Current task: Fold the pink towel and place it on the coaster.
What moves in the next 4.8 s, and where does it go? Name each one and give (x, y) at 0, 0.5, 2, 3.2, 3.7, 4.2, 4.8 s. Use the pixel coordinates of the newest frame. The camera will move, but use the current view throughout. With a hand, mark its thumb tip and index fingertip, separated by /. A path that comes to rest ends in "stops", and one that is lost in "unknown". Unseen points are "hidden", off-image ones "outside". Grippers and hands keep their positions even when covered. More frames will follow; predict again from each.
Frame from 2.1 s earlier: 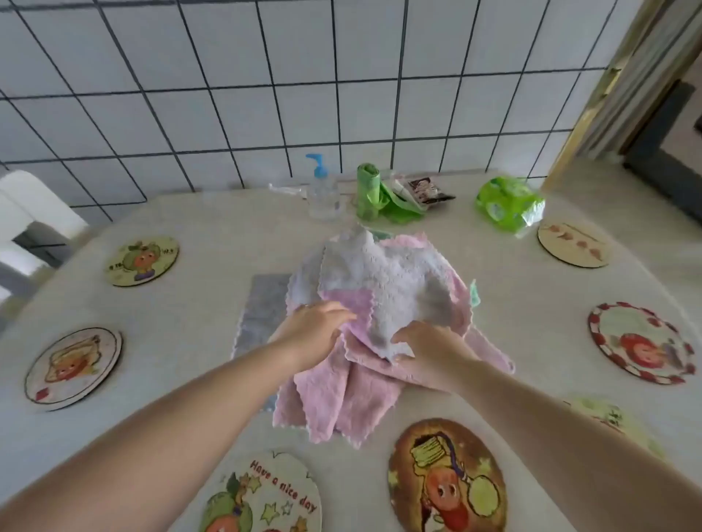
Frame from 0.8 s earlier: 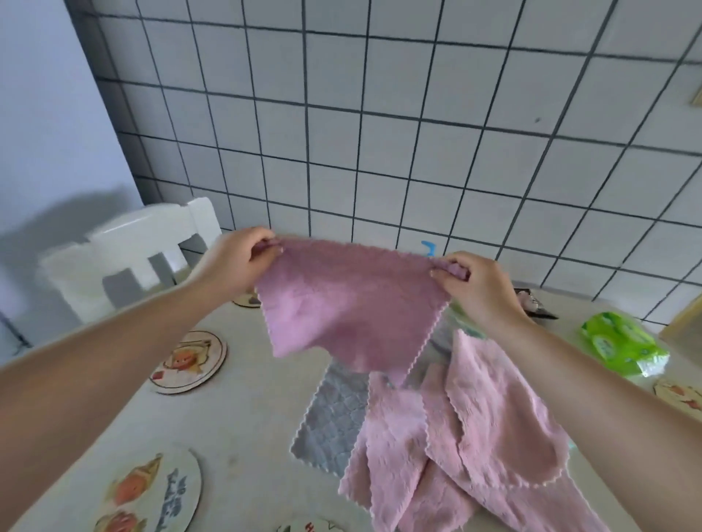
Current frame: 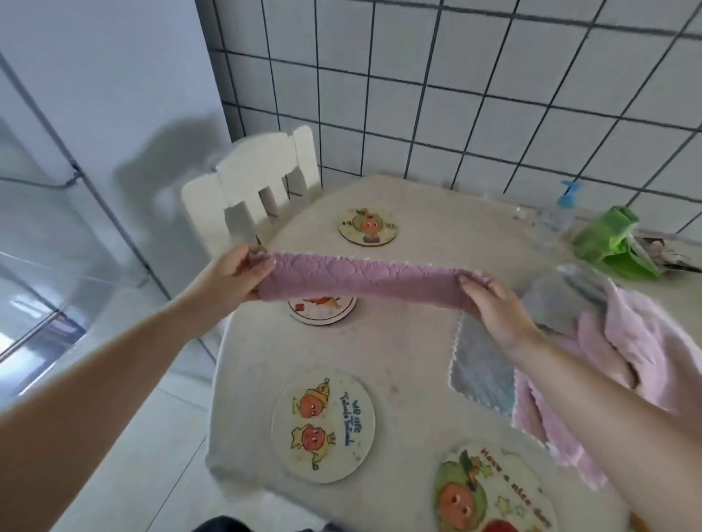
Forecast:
pinkish-purple towel with grey back: (360, 281) (354, 410) (360, 390) (358, 388) (351, 395) (359, 372) (345, 427)
left hand: (271, 262)/(274, 262) (274, 387)/(272, 396) (299, 344)/(284, 323) (333, 437)/(344, 418) (355, 432)/(359, 433) (317, 384)/(326, 381) (317, 425)/(314, 377)
right hand: (457, 280)/(446, 288) (427, 394)/(427, 406) (427, 372)/(439, 355) (395, 402)/(390, 391) (366, 353)/(367, 352) (384, 339)/(392, 339) (374, 418)/(367, 378)

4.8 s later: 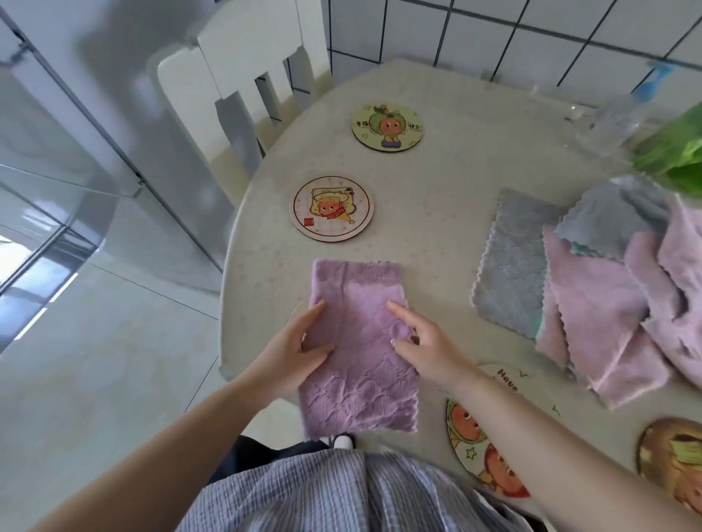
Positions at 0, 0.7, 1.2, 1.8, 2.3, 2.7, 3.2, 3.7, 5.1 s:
pinkish-purple towel with grey back: (359, 346) (355, 355) (357, 304) (357, 302) (358, 301) (358, 300) (355, 300) (356, 303) (340, 177)
left hand: (329, 343)/(326, 296) (295, 398)/(325, 374) (320, 301)/(326, 294) (333, 303)/(336, 270) (337, 296)/(326, 264) (335, 294)/(325, 261) (352, 301)/(343, 264) (320, 289)/(308, 272) (317, 155)/(326, 150)
right hand: (390, 339)/(384, 298) (404, 398)/(381, 380) (399, 314)/(396, 326) (379, 318)/(381, 275) (386, 302)/(391, 271) (392, 296)/(395, 272) (360, 310)/(365, 271) (389, 296)/(395, 282) (370, 194)/(367, 183)

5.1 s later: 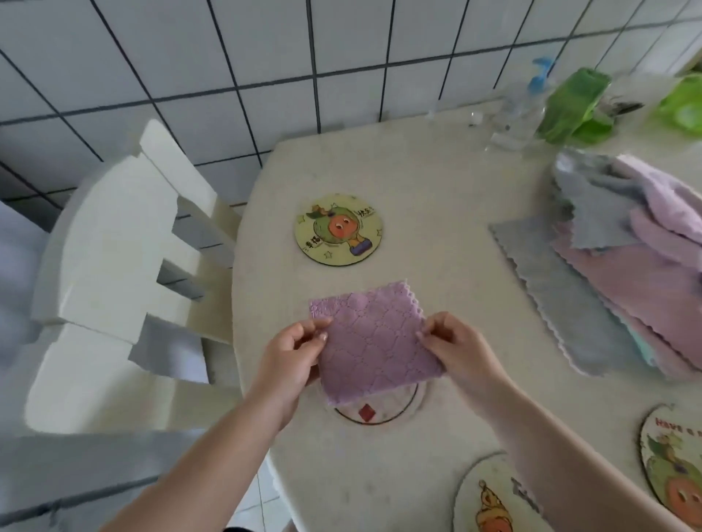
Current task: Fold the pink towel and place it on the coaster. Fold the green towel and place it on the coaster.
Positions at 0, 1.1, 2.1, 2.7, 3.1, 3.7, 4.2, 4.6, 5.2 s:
pinkish-purple towel with grey back: (373, 342) (332, 221) (338, 225) stops
green towel with pink back: (669, 197) (669, 197) (669, 197) (669, 197) (669, 197) (674, 215) (682, 219) (676, 163) (528, 247)
left hand: (324, 334)/(333, 322) (328, 238)/(315, 212) (556, 525)/(559, 513) (669, 489)/(673, 477) outside outside outside outside (624, 297)/(667, 293)
right hand: (417, 338)/(419, 336) (343, 231)/(347, 205) outside/(637, 526) outside outside outside outside outside outside

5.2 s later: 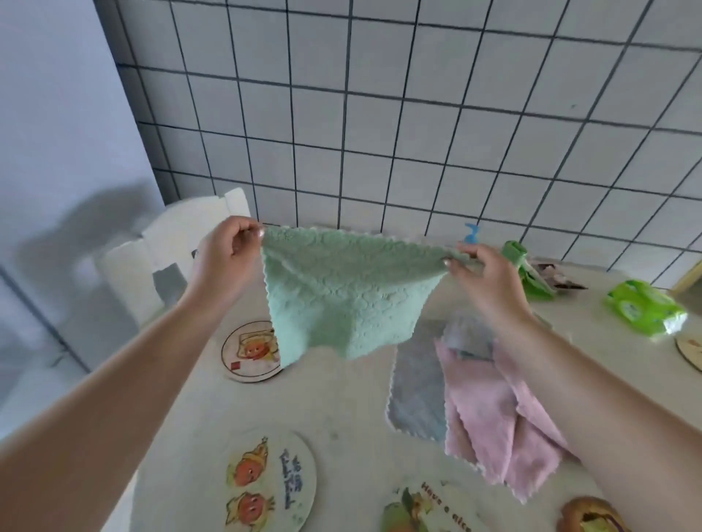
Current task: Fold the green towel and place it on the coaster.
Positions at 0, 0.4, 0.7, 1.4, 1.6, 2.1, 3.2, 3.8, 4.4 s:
green towel with pink back: (349, 287) (317, 414) (312, 473) (317, 451) (317, 453) (321, 450) (313, 453) (331, 444) (308, 476)
left hand: (257, 232)/(265, 232) (211, 399)/(215, 406) (217, 450)/(223, 460) (241, 407)/(245, 407) (247, 413)/(259, 406) (255, 433)/(257, 398) (315, 516)/(322, 501) (285, 460)/(292, 459) (273, 478)/(288, 434)
right hand: (444, 257)/(450, 245) (385, 423)/(397, 421) (378, 464)/(389, 455) (386, 411)/(389, 412) (385, 412)/(393, 405) (387, 437)/(384, 423) (323, 405)/(322, 396) (344, 397)/(348, 392) (338, 459)/(338, 424)

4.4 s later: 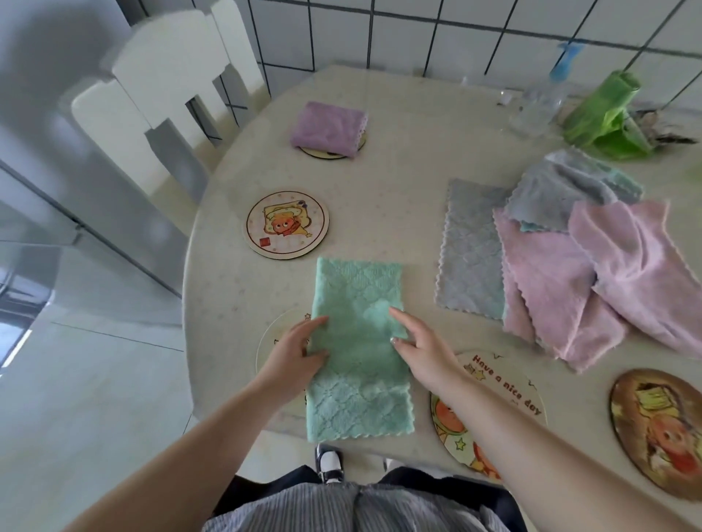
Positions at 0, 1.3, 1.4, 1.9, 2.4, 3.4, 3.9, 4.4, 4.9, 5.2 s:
green towel with pink back: (359, 349) (359, 311) (358, 309) (360, 307) (357, 306) (359, 308) (313, 258) (292, 226) (295, 224) (281, 220)
left hand: (324, 352)/(336, 312) (320, 312)/(318, 328) (321, 308)/(312, 307) (333, 310)/(332, 282) (331, 312)/(326, 278) (322, 303)/(321, 277) (271, 235)/(275, 227) (249, 214)/(256, 199) (289, 227)/(281, 204) (304, 228)/(308, 221)
right hand: (390, 335)/(387, 301) (395, 319)/(401, 334) (395, 313)/(403, 332) (389, 316)/(392, 282) (384, 307)/(385, 275) (393, 297)/(401, 292) (341, 246)/(352, 244) (311, 220)/(329, 199) (303, 238)/(308, 207) (337, 231)/(336, 219)

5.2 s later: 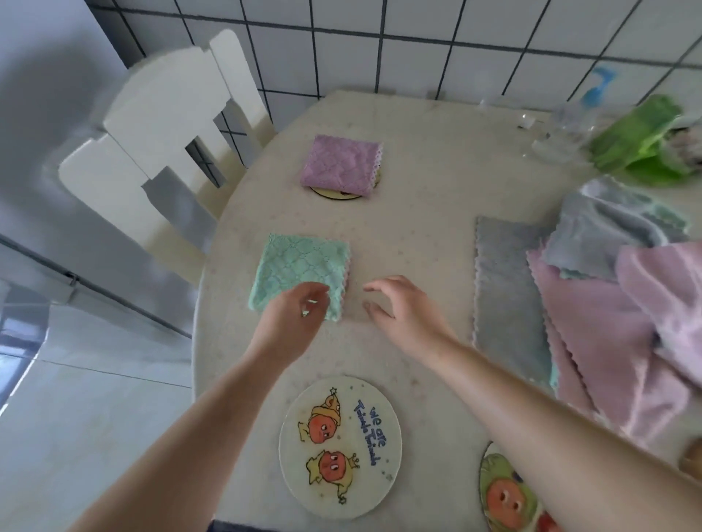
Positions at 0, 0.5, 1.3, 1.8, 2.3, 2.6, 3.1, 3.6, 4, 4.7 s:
green towel with pink back: (667, 302) (667, 302) (631, 303) (661, 305) (648, 292) (549, 300) (387, 220) (371, 388) (380, 414) (376, 406)
left hand: (326, 295)/(329, 283) (487, 367)/(491, 359) (677, 366)/(678, 338) outside outside (670, 299)/(664, 268) (293, 246)/(299, 229) (270, 467)/(281, 460) (283, 447)/(286, 448) (287, 386)/(280, 394)
right hand: (364, 299)/(362, 282) (549, 386)/(538, 370) outside outside outside outside (636, 158)/(636, 152) (490, 419)/(483, 430) (466, 400)/(461, 404) (451, 360)/(448, 357)

